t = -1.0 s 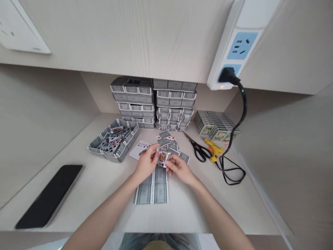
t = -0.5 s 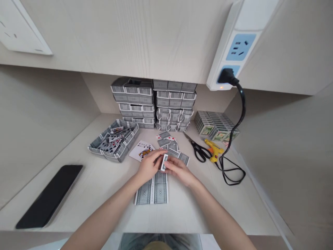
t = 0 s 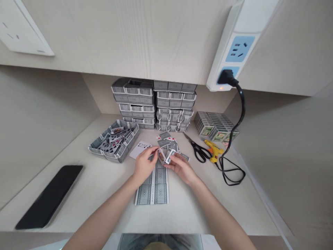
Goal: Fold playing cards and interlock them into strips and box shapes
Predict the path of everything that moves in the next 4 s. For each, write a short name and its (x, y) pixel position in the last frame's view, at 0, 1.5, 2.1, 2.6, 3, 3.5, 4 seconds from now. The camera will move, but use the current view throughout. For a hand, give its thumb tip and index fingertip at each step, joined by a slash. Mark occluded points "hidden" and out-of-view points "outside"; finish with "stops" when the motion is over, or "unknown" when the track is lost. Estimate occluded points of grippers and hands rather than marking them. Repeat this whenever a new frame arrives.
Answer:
folded grey-backed card unit: (166, 156) (168, 157) (166, 159) (167, 160) (170, 162) (175, 156) (171, 159)
left hand: (157, 153)/(159, 149) (166, 166)/(165, 166) (162, 167)/(164, 167) (166, 168)/(166, 170) (167, 168)/(168, 171) (169, 165)/(167, 161) (167, 166)/(169, 158)
right hand: (171, 157)/(169, 155) (175, 157)/(173, 152) (168, 161)/(168, 155) (169, 161)/(169, 157) (169, 163)/(169, 156) (170, 162)/(173, 151) (167, 166)/(169, 151)

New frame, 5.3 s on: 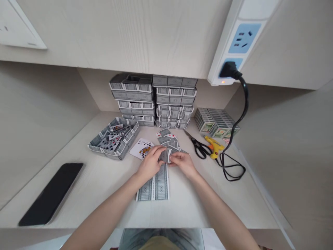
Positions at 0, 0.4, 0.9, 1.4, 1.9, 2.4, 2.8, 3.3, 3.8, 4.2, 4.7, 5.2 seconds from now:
folded grey-backed card unit: (166, 156) (167, 156) (165, 153) (169, 156) (175, 149) (182, 146) (183, 149) stops
queen of clubs playing card: (144, 149) (144, 149) (144, 149) (144, 149) (144, 149) (148, 146) (150, 147) (165, 160) (167, 157) (166, 158) (169, 152) (167, 155)
jack of clubs playing card: hidden hidden hidden hidden hidden hidden hidden (142, 145) (145, 146) (146, 146) (147, 143) (155, 147)
left hand: (162, 161)/(168, 150) (163, 162)/(168, 150) (164, 160)/(166, 148) (171, 166)/(170, 148) (157, 150)/(156, 139) (148, 152)/(145, 143) (150, 144)/(150, 142) (159, 151)/(159, 149) (148, 150)/(143, 141) (147, 150)/(145, 140) (151, 143)/(150, 139) (157, 147)/(157, 145)
right hand: (169, 157)/(170, 158) (170, 156)/(171, 160) (169, 160)/(166, 153) (174, 152)/(172, 155) (181, 147)/(180, 147) (186, 146)/(188, 143) (183, 149)/(185, 143) (169, 158)/(171, 160) (171, 155)/(174, 159) (170, 156)/(172, 159) (173, 152)/(175, 152) (170, 154)/(170, 154)

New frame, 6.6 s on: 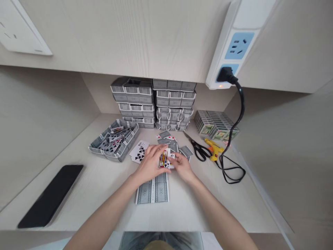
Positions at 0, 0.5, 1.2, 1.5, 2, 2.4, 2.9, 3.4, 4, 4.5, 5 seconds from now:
left hand: (170, 170)/(167, 146) (163, 156)/(161, 156) (162, 155)/(160, 155) (162, 155)/(161, 154) (162, 155)/(162, 154) (161, 157)/(164, 154) (166, 158)/(166, 156) (165, 157)/(163, 157) (162, 155)/(158, 161) (161, 152)/(163, 162) (165, 157)/(162, 164)

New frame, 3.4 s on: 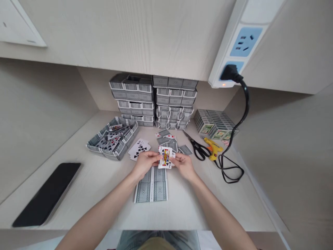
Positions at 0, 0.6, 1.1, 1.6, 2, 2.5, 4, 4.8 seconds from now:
left hand: (164, 156)/(162, 156) (161, 154)/(157, 160) (160, 151)/(162, 161) (165, 156)/(161, 163) (165, 158)/(161, 165) (164, 157)/(162, 163) (166, 161)/(167, 160) (164, 158)/(164, 159)
right hand: (170, 158)/(168, 158) (168, 160)/(166, 159) (170, 157)/(169, 156) (173, 156)/(172, 155) (172, 156)/(170, 154) (170, 160)/(169, 160) (174, 155)/(170, 151) (173, 154)/(169, 153)

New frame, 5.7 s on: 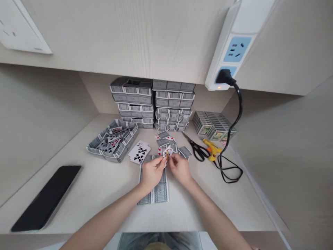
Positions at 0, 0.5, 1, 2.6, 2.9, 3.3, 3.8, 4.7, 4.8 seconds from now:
jack of clubs playing card: (166, 155) (165, 154) (169, 157) (166, 161) (166, 160) (166, 163) (165, 164) (164, 169) (165, 170)
left hand: (165, 161)/(166, 161) (163, 158)/(164, 158) (167, 156)/(169, 154) (161, 156)/(163, 150) (161, 156)/(163, 150) (161, 155)/(164, 152) (160, 156)/(163, 155) (159, 160)/(164, 162) (159, 162)/(164, 166)
right hand: (170, 158)/(169, 161) (171, 158)/(169, 159) (176, 151)/(164, 152) (169, 156)/(166, 153) (170, 155)/(167, 153) (171, 156)/(169, 156) (170, 157)/(169, 156) (171, 154)/(168, 163) (168, 157)/(169, 167)

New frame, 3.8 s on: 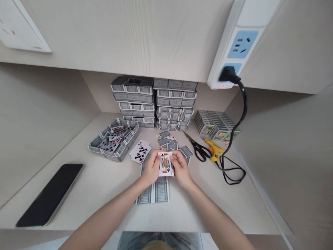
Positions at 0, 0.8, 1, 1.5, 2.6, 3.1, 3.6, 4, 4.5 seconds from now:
jack of clubs playing card: (165, 164) (165, 169) (165, 170) (165, 168) (163, 171) (167, 155) stops
left hand: (160, 156)/(164, 155) (159, 160)/(164, 162) (160, 162)/(165, 165) (166, 160)/(163, 165) (164, 156)/(161, 166) (168, 157)/(162, 157) (165, 158)/(161, 160) (159, 150)/(161, 152) (161, 153)/(162, 150)
right hand: (171, 157)/(170, 156) (172, 154)/(168, 163) (169, 157)/(170, 166) (169, 158)/(172, 167) (167, 161)/(166, 165) (173, 153)/(174, 155) (171, 156)/(170, 153) (171, 155)/(171, 159) (169, 157)/(171, 153)

